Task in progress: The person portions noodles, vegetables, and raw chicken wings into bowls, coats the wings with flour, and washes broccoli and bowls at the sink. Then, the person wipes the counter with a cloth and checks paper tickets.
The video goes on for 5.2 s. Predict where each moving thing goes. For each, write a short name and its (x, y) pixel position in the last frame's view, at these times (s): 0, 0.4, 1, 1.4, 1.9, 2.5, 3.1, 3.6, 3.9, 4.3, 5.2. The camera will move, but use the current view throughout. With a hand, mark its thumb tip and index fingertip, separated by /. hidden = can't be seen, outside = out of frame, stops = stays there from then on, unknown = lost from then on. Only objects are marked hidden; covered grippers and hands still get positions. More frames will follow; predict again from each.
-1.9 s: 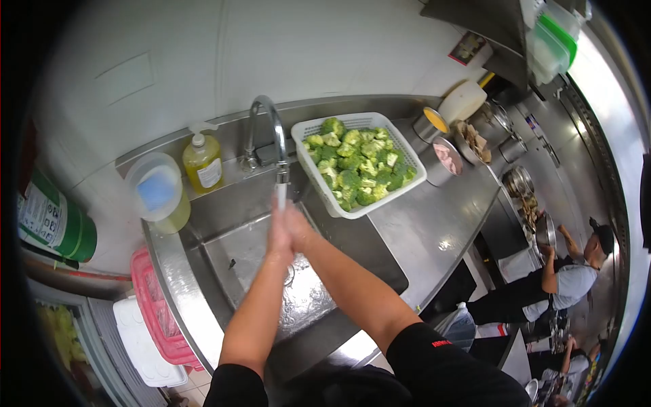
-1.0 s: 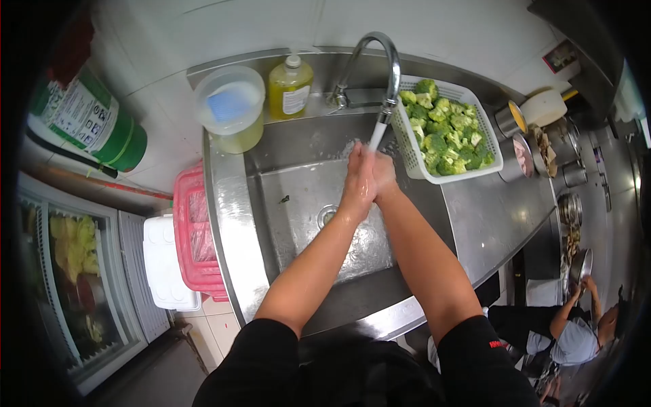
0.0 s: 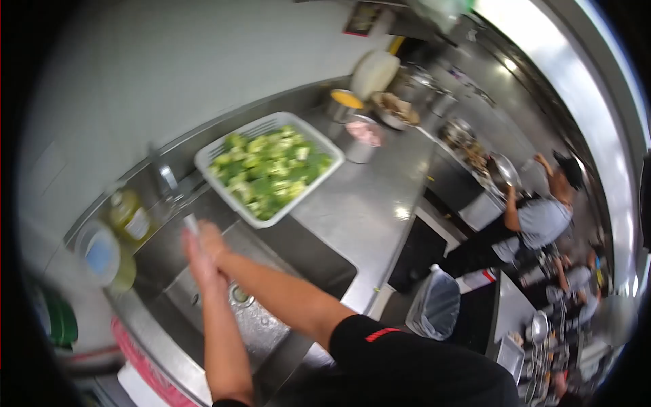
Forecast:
white plastic basket of broccoli: (269, 168) (269, 168) (269, 168) (276, 163) (292, 205) (331, 264) (356, 290) (381, 278) (382, 289) (384, 286) (381, 310)
rectangular steel tray: (511, 358) (511, 358) (511, 358) (511, 358) (511, 358) (511, 358) (511, 358) (511, 358) (511, 358) (327, 320) (313, 330)
left hand: (188, 233)/(200, 225) (198, 232)/(206, 226) (174, 192)/(168, 188) (244, 209)/(234, 215) (294, 274)/(288, 263) (299, 341)/(295, 318) (252, 305)/(273, 297) (277, 233)/(299, 227) (371, 196)/(378, 191) (405, 220)/(402, 230) (376, 263)/(383, 273)
right hand: (196, 231)/(199, 226) (200, 232)/(193, 232) (346, 271)/(346, 269) (396, 291)/(391, 289) (372, 290)/(369, 282) (359, 323)/(358, 310) (333, 356)/(342, 347) (348, 326)/(364, 352) (348, 328)/(367, 341) (351, 337)/(366, 342) (355, 370)/(374, 370)

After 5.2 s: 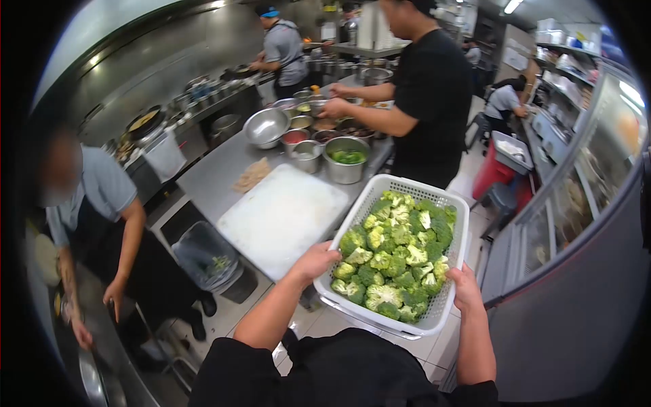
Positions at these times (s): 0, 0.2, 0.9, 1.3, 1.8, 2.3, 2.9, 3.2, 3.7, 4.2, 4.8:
white plastic basket of broccoli: (395, 254) (494, 242) (512, 141) (525, 125) (492, 103) (439, 129) (410, 145) (410, 156) (383, 153) stops
rectangular steel tray: (371, 318) (412, 319) (461, 277) (465, 255) (475, 227) (460, 219) (427, 215) hidden hidden hidden hidden
glass refrigerator door: (575, 193) (575, 193) (575, 193) (575, 193) (575, 193) (575, 193) (575, 193) (575, 193) (575, 193) (575, 193) (559, 207)
left hand: (342, 257)/(348, 250) (406, 254)/(412, 249) (483, 205)/(485, 208) (484, 181)/(484, 182) (468, 161)/(465, 160) (432, 181)/(431, 181) (404, 189)/(403, 189) (391, 193)/(388, 197) (435, 177)/(427, 180) (500, 163)/(499, 167) (502, 176)/(502, 180)
right hand: (449, 274)/(445, 258) (498, 287)/(496, 273) (534, 251)/(532, 248) (529, 205)/(527, 201) (506, 161)/(502, 158) (457, 162)/(453, 160) (422, 166)/(420, 166) (414, 168)/(416, 168) (470, 176)/(472, 178) (535, 145)/(538, 147) (542, 138)/(542, 137)

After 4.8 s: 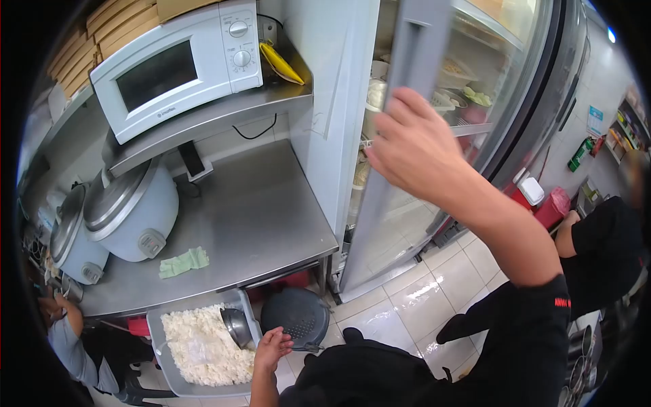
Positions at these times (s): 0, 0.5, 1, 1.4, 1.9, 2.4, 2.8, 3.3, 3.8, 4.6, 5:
glass refrigerator door: (448, 132) (545, 184) (558, 172) (563, 178) (568, 183) (579, 225) (519, 149) (404, 148) stops
round lidded plastic tub with brown contents: (333, 145) (333, 145) (420, 162) (419, 162) (425, 162) (438, 216) (365, 308) (425, 376) hidden hidden hidden
left hand: (280, 333)/(283, 330) (397, 247)/(397, 252) (430, 162)/(427, 173) (429, 163)/(423, 171) (429, 167)/(422, 170) (430, 219)/(432, 216) (369, 306)/(370, 303) (413, 372)/(421, 361) unknown
right hand: (379, 153)/(392, 147) (564, 261)/(614, 253) (603, 274)/(622, 269) (610, 267)/(624, 260) (606, 290)/(621, 282) (591, 283)/(617, 265) (539, 260)/(591, 241) outside/(530, 403) unknown

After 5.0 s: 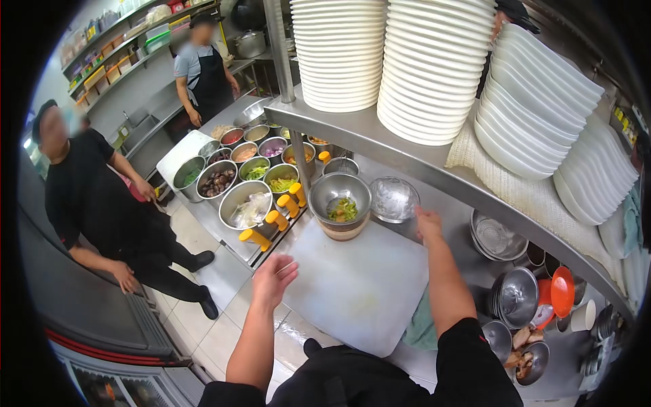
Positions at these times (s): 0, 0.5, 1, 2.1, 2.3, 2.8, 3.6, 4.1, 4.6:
small steel flour bowl: (393, 199) (406, 226) (383, 256) (358, 285) (276, 310) (144, 282) (133, 318) (115, 202) (107, 144)
left hand: (277, 254)/(285, 255) (310, 297)/(318, 298) (337, 274)/(339, 274) (330, 302)/(332, 302) (251, 325)/(254, 322) (143, 304)/(145, 303) (138, 328)/(140, 328) (114, 214)/(116, 213) (106, 153)/(107, 153)
right hand: (417, 206)/(424, 212) (416, 243)/(413, 248) (408, 372)/(407, 368) (418, 345)/(437, 322) (417, 342)/(436, 321) (263, 276)/(280, 254) (152, 164)/(158, 155) (166, 161)/(179, 159) (154, 130)/(162, 127)

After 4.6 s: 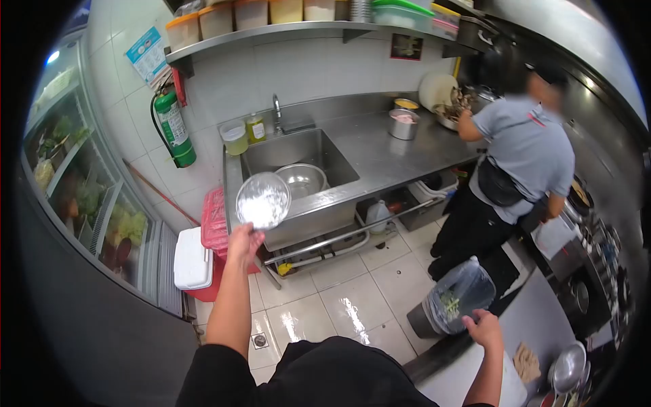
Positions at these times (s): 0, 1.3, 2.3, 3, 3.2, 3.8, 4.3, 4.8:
small steel flour bowl: (262, 200) (292, 169) (285, 179) (291, 167) (292, 173) (293, 169) (294, 161) (293, 171)
steel pot of raw chicken: (403, 123) (403, 123) (403, 123) (403, 123) (403, 123) (390, 112) (384, 112) (384, 112)
left hand: (251, 224)/(253, 223) (281, 163)/(277, 163) (281, 183)/(279, 185) (282, 154)/(283, 153) (282, 167)/(280, 173) (283, 168)/(284, 171) (286, 156)/(284, 159) (283, 161)/(281, 161)
right hand: (464, 321)/(474, 316) (317, 164)/(331, 155) (373, 167)/(392, 165) (379, 152)/(396, 155) (396, 131)/(412, 139) (392, 124)/(395, 131) (313, 160)/(318, 148) (298, 174)/(297, 166)

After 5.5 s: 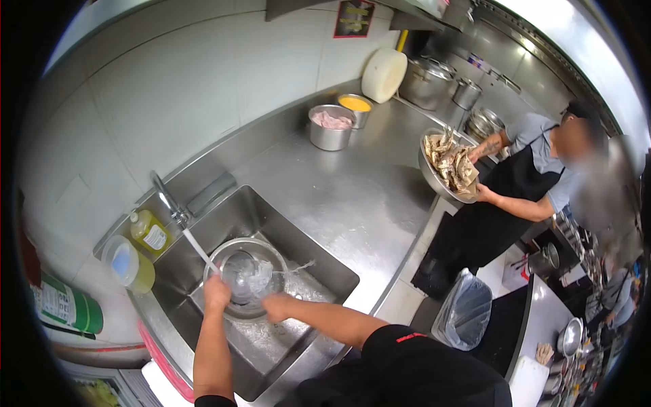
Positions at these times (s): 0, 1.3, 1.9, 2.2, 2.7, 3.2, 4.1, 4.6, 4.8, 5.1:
small steel flour bowl: (244, 276) (278, 172) stops
large steel basin: (247, 278) (248, 278) (258, 275) (259, 276) (254, 273) (263, 292) (266, 289) hidden hidden hidden
left hand: (225, 280)/(222, 265) (233, 279)/(224, 270) (238, 298)/(238, 298) (241, 267)/(244, 244) (227, 262)/(230, 240) (237, 314)/(234, 315) (223, 285)/(215, 279) unknown
right hand: (268, 319)/(266, 307) (351, 290)/(362, 266) unknown

